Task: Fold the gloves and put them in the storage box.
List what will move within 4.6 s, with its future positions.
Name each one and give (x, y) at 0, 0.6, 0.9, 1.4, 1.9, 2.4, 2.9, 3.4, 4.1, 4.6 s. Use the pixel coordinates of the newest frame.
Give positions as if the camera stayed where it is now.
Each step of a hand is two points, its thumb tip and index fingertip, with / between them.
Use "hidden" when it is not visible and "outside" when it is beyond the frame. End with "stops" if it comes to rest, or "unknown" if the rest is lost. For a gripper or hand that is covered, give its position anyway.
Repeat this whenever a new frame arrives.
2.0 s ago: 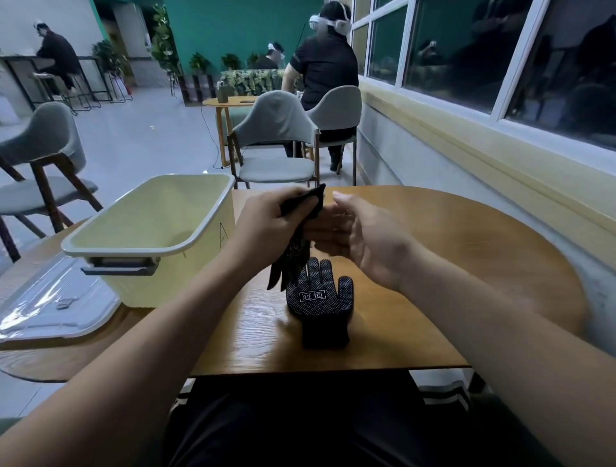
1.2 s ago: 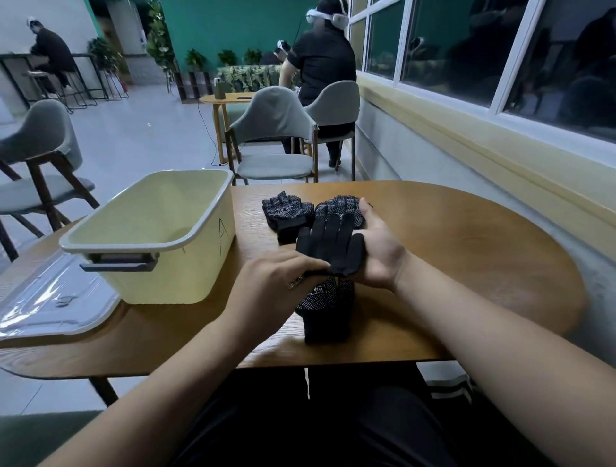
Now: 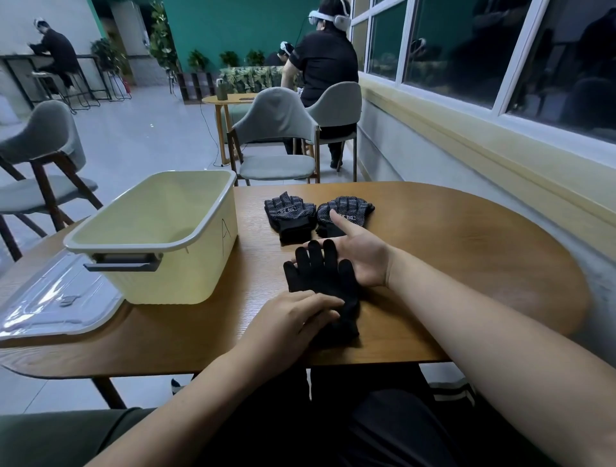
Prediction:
black knit glove: (325, 283) (331, 291) (331, 293) (326, 297) (327, 297) (326, 300) (322, 297) (322, 296) (312, 292) (311, 289)
left hand: (335, 312)/(340, 303) (328, 316)/(333, 289) (328, 316)/(335, 287) (328, 316)/(333, 285) (315, 323)/(329, 294) (315, 324)/(330, 289) (315, 328)/(319, 317) (319, 338)/(321, 317) (311, 332)/(311, 320) (306, 317)/(311, 311)
right hand: (325, 212)/(300, 255) (335, 206)/(314, 232) (341, 214)/(326, 227) (338, 279)/(331, 257) (333, 263)/(338, 262) (334, 254)/(336, 254) (357, 288)/(360, 286) (352, 282)/(355, 275) (318, 339)/(321, 319) (327, 310)/(329, 310)

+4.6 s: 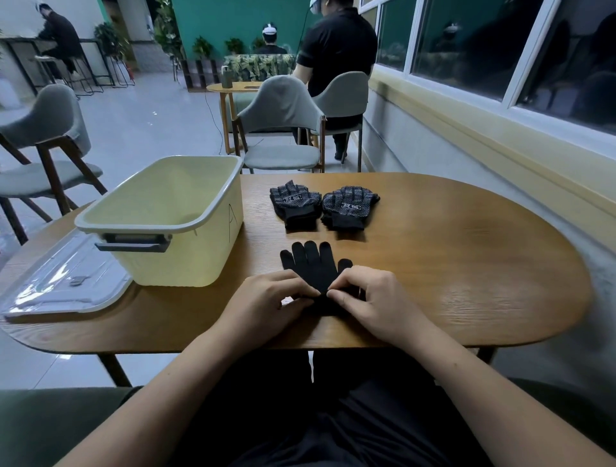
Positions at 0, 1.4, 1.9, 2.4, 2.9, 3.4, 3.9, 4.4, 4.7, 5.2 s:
black knit glove: (317, 274) (317, 272) (315, 273) (318, 277) (315, 276) (316, 282) (317, 278) (314, 286) (318, 288) (316, 283)
left hand: (311, 301)/(316, 295) (303, 289)/(308, 287) (310, 304)/(308, 291) (303, 288)/(311, 285) (313, 307)/(311, 291) (310, 290)/(311, 285) (306, 296)/(315, 277) (311, 299)/(311, 280) (309, 283)/(310, 278) (307, 264)/(308, 266)
right hand: (331, 295)/(333, 295) (335, 289)/(328, 287) (324, 302)/(330, 291) (329, 285)/(334, 286) (318, 303)/(326, 291) (324, 289)/(334, 292) (327, 288)/(327, 281) (328, 292)/(324, 283) (331, 285)/(336, 282) (332, 289)/(331, 274)

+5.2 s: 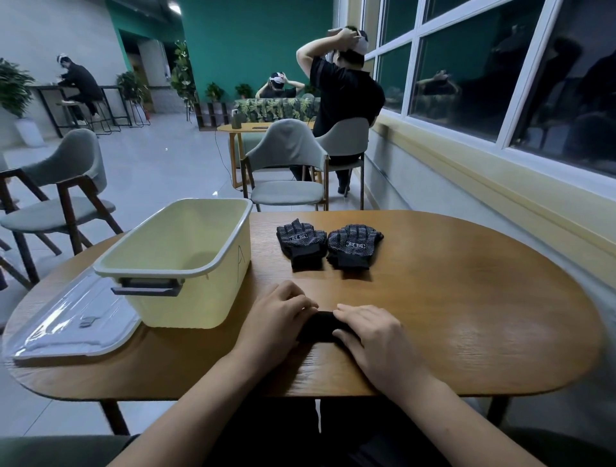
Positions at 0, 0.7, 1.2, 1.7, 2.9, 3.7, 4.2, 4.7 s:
black knit glove: (322, 325) (319, 304) (232, 213) (205, 208) (211, 253) (207, 253) stops
black dotted glove with white logo: (322, 325) (320, 305) (242, 215) (214, 210) (217, 255) hidden hidden hidden
black dotted glove with white logo: (302, 243) (302, 243) (302, 243) (302, 243) (302, 243) (302, 243) (307, 254) (302, 240)
black knit glove: (353, 246) (353, 246) (353, 246) (353, 246) (353, 246) (353, 246) (340, 243) (344, 243)
left hand: (313, 307)/(315, 308) (311, 316)/(317, 293) (233, 223)/(234, 207) (209, 216)/(205, 204) (211, 249)/(212, 232) (295, 216)/(292, 209) (311, 241)/(313, 231) (306, 251)/(306, 251)
right hand: (339, 333)/(338, 317) (331, 307)/(332, 298) (250, 217)/(257, 208) (220, 208)/(231, 203) (241, 199)/(240, 202) (324, 240)/(328, 235) (341, 276)/(344, 258) (349, 250)/(359, 260)

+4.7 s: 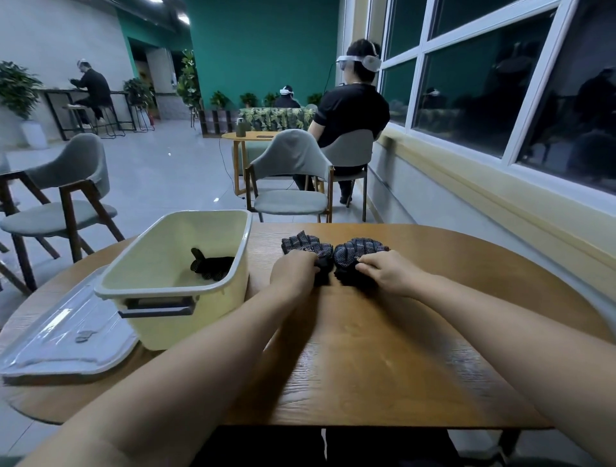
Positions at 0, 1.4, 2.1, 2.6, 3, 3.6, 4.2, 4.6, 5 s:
black dotted glove with white logo: (310, 253) (332, 314) (344, 347) stops
black knit glove: (356, 259) (363, 263) (363, 264) (360, 257) (330, 257) (320, 281) (358, 287) (349, 318) (350, 336)
left hand: (314, 265)/(314, 265) (333, 317)/(332, 293) (346, 341)/(344, 324) (327, 273)/(330, 263) (342, 250)/(327, 224) (322, 232)/(325, 240) (349, 288)/(357, 274) (347, 333)/(348, 325) (359, 365)/(361, 355)
right hand: (359, 265)/(369, 276) (359, 270)/(358, 274) (364, 265)/(360, 266) (366, 211)/(370, 232) (339, 219)/(319, 231) (348, 245)/(333, 262) (357, 233)/(307, 265) (356, 246)/(315, 277) (352, 258)/(321, 292)

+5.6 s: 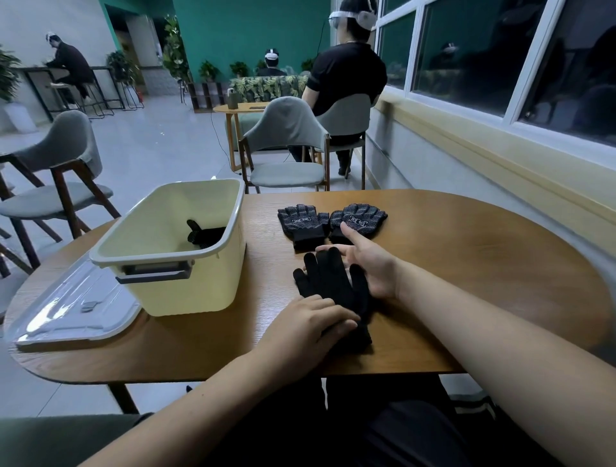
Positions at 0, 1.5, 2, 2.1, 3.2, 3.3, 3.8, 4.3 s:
black knit glove: (334, 289) (336, 305) (335, 307) (332, 307) (329, 305) (329, 305) (332, 299) (331, 295)
left hand: (355, 322)/(356, 318) (348, 333)/(348, 286) (325, 295)/(319, 255) (301, 276)/(298, 249) (301, 270)/(298, 249) (296, 268)/(299, 249) (337, 352)/(338, 335) (321, 332)/(332, 319)
right hand: (341, 222)/(318, 252) (357, 282)/(360, 257) (361, 285)/(353, 275) (348, 300)/(345, 288) (333, 325)/(334, 298) (343, 307)/(339, 293) (355, 316)/(347, 314) (345, 334)/(339, 313)

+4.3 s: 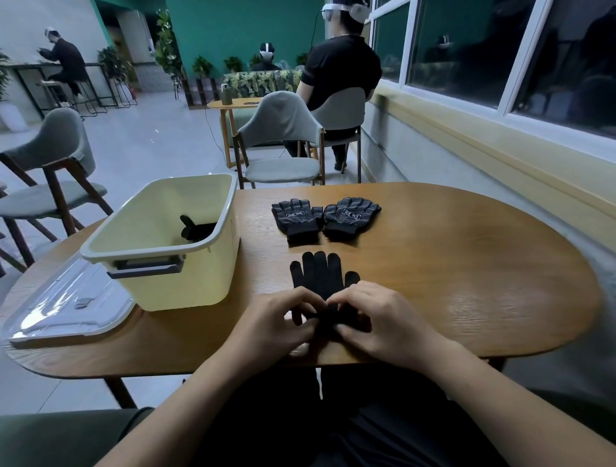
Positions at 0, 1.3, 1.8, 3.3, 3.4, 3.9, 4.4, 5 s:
left hand: (313, 324)/(324, 310) (318, 324)/(325, 312) (316, 311)/(315, 308) (317, 312)/(319, 303) (317, 310)/(319, 306) (322, 318)/(331, 304) (312, 314)/(316, 301) (317, 313)/(324, 298)
right hand: (337, 325)/(331, 304) (343, 305)/(334, 299) (336, 309)/(339, 310) (332, 314)/(336, 303) (332, 312)/(339, 306) (341, 298)/(345, 303) (336, 311)/(335, 300) (339, 305)/(338, 296)

